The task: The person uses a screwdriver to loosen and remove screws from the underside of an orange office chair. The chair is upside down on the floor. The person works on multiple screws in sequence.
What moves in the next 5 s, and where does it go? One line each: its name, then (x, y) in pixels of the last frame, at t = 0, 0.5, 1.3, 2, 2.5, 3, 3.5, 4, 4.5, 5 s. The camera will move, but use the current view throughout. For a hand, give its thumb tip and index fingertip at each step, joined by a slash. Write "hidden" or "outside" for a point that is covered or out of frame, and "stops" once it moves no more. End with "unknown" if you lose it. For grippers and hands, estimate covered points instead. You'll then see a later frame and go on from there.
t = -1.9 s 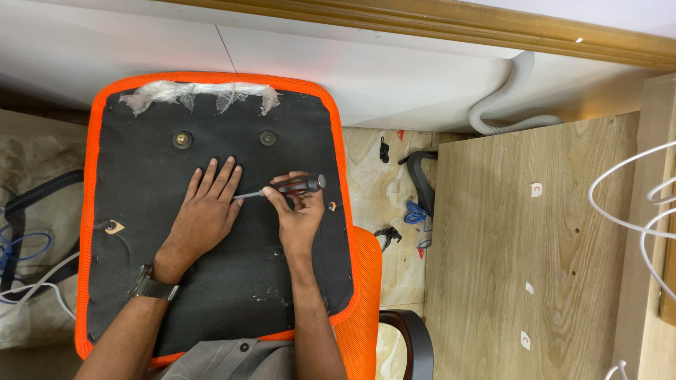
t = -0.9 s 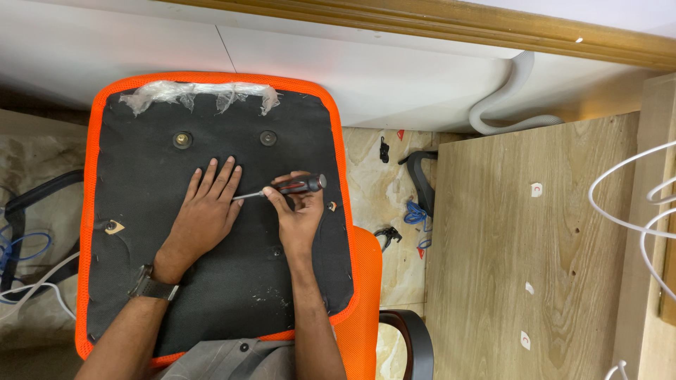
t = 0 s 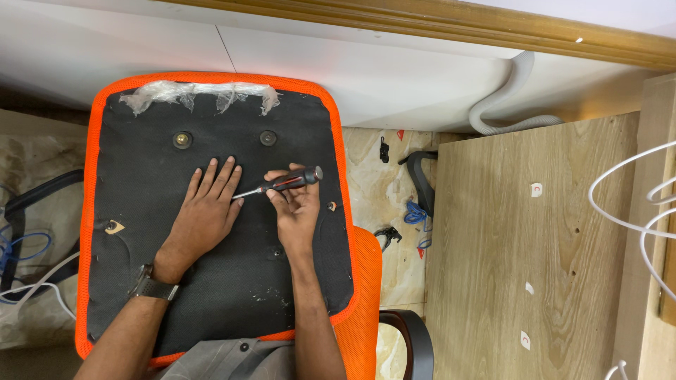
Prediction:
black and red screwdriver: (281, 184) (287, 190) (284, 186) (286, 188) (285, 183) (289, 189) (285, 182) (287, 186) (277, 198) (275, 188)
right hand: (266, 192)/(290, 170) (268, 189)/(293, 171) (269, 189)/(292, 171) (270, 189)/(293, 169) (271, 189)/(294, 170) (273, 187)/(297, 171) (269, 190)/(292, 168) (271, 188)/(295, 169) (256, 201)/(278, 179) (260, 195)/(279, 174)

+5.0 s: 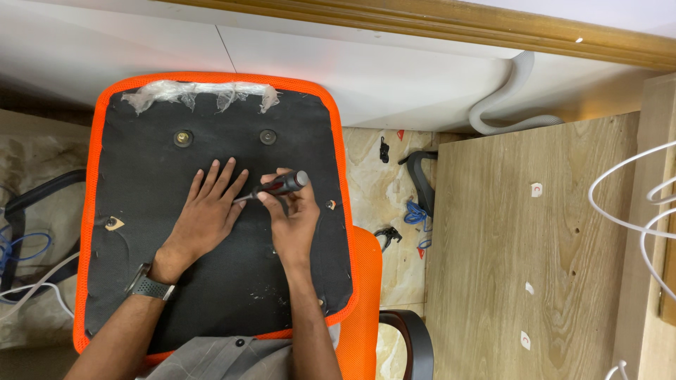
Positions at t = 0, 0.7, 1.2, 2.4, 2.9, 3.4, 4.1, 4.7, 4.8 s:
right hand: (259, 193)/(279, 172) (254, 190)/(276, 169) (256, 182)/(277, 158) (267, 185)/(287, 162) (264, 190)/(280, 167) (266, 186)/(283, 166) (271, 188)/(290, 166) stops

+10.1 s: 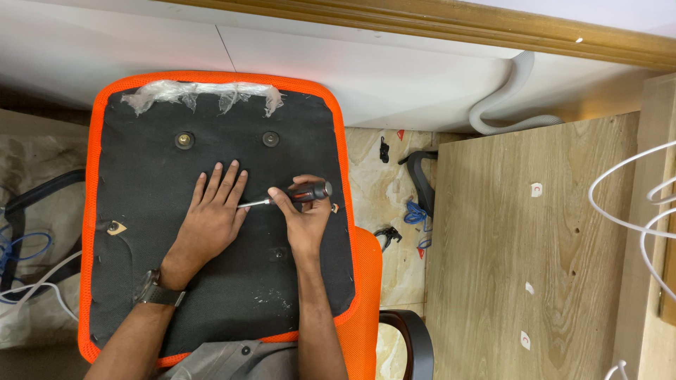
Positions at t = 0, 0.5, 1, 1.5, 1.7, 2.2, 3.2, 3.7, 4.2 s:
black and red screwdriver: (289, 195) (285, 186) (287, 190) (288, 191) (288, 193) (287, 189) (289, 194) (287, 191) (231, 188)
left hand: (247, 207)/(243, 173) (248, 207)/(243, 173) (247, 207)/(243, 173) (247, 207)/(243, 173) (247, 208)/(243, 173) (247, 207)/(243, 173) (248, 208)/(243, 174) (255, 210)/(257, 185) (245, 205)/(245, 198)
right hand: (273, 192)/(292, 175) (275, 195)/(295, 174) (274, 193)/(292, 174) (272, 196)/(292, 175) (272, 194)/(291, 175) (273, 196)/(291, 174) (270, 191)/(292, 173) (269, 194)/(290, 173) (240, 199)/(248, 176)

